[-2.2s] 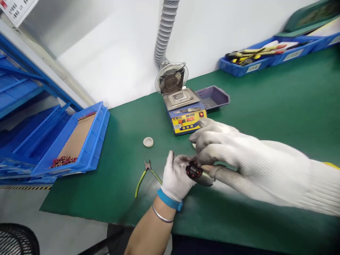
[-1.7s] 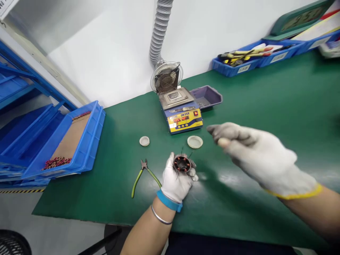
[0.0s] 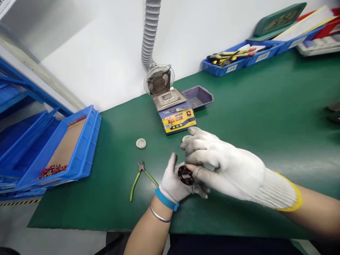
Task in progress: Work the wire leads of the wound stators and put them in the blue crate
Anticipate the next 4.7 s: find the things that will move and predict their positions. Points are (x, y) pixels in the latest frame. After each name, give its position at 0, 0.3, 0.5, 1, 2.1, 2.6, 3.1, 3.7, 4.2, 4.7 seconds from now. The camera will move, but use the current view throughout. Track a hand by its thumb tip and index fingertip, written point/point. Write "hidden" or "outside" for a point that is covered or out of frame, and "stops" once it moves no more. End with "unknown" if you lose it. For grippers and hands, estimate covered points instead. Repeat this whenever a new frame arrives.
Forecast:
wound stator with wire leads: (186, 175) (183, 169) (183, 170) (207, 164) (203, 136) (193, 113) (168, 88) (169, 82) outside outside
left hand: (175, 150)/(194, 166) (174, 151)/(192, 164) (172, 149)/(194, 164) (167, 148)/(188, 175) (205, 164)/(199, 175) (207, 171)/(204, 177) (205, 173)/(203, 176) (207, 174)/(204, 175) (200, 171)/(196, 166) (205, 173)/(196, 170)
right hand: (187, 163)/(186, 168) (218, 135)/(220, 138) (201, 172)/(184, 152) (213, 165)/(198, 150) (197, 134)/(198, 134) (188, 104)/(194, 116) (158, 87)/(161, 89) (164, 88)/(171, 81) outside outside

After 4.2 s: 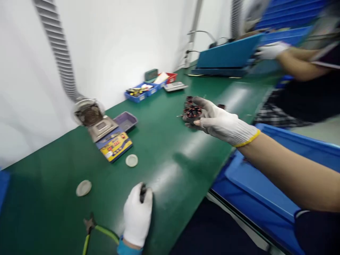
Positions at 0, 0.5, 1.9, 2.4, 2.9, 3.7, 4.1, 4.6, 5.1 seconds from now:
wound stator with wire leads: (194, 115) (262, 168) hidden hidden hidden hidden hidden hidden hidden
wound stator with wire leads: hidden hidden hidden hidden hidden hidden (182, 149) (194, 144) (162, 191)
bunch of wound stators: (197, 113) (197, 113) (190, 119) (169, 142) (169, 142) (169, 150) (166, 142) stops
left hand: (146, 189)/(144, 184) (150, 189)/(146, 187) (158, 185)/(153, 183) (179, 202)/(158, 173) (173, 184)/(161, 162) (176, 183)/(152, 161) (175, 159)/(146, 147) (156, 182)/(136, 172) unknown
right hand: (192, 121)/(191, 103) (248, 166)/(255, 168) (196, 113)/(196, 110) (177, 113)/(180, 102) (178, 101)/(181, 100) (174, 133)/(171, 119) (179, 159)/(173, 131) (193, 147)/(191, 138) (166, 199)/(152, 174)

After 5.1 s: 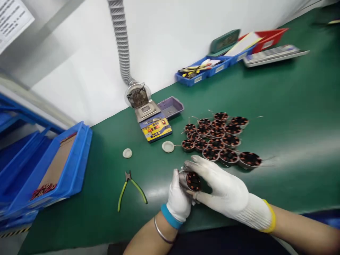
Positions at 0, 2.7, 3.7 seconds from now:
wound stator with wire leads: (191, 181) (173, 179) (178, 184)

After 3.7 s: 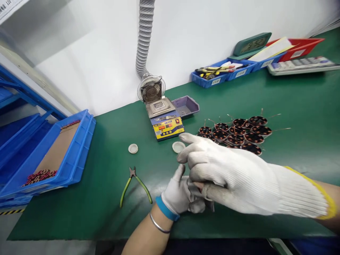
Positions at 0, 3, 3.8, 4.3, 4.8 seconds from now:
wound stator with wire leads: (200, 190) (178, 165) (194, 176) (205, 171) (187, 143)
left hand: (184, 160)/(200, 179) (186, 166)/(163, 150) (164, 155)/(169, 169) (166, 159)/(169, 164) (195, 170)/(197, 175)

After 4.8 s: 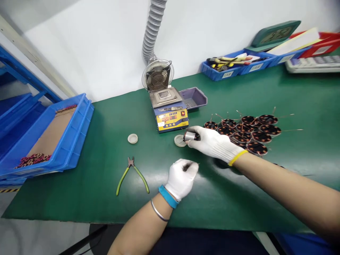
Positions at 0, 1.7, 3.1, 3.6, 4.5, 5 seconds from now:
wound stator with wire leads: (191, 136) (171, 81) outside outside hidden hidden
wound stator with wire leads: (229, 157) (229, 157) (229, 157) (229, 157) (209, 172) (197, 182)
left hand: (197, 164)/(198, 169) (208, 176)/(205, 176) (204, 171)/(200, 167) (203, 173)/(199, 169) (200, 163)/(197, 160) (191, 154)/(206, 183)
right hand: (187, 141)/(186, 133) (169, 85)/(171, 81) outside outside (217, 174)/(205, 160) (205, 165)/(200, 170)

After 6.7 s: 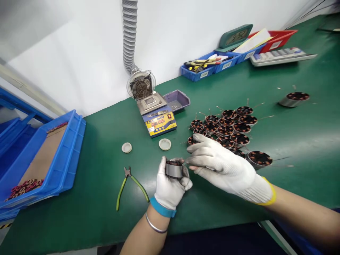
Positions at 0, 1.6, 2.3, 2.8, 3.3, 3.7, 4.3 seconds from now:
wound stator with wire leads: (175, 169) (179, 180) (186, 174) (178, 176) (168, 162) (168, 177) (186, 180)
left hand: (163, 153)/(180, 163) (160, 151)/(167, 168) (173, 156)/(196, 172) (168, 159)/(178, 167) (160, 155)/(165, 159) (155, 152)/(163, 163) (178, 156)/(185, 166)
right hand: (191, 163)/(186, 165) (184, 172)/(190, 174) unknown

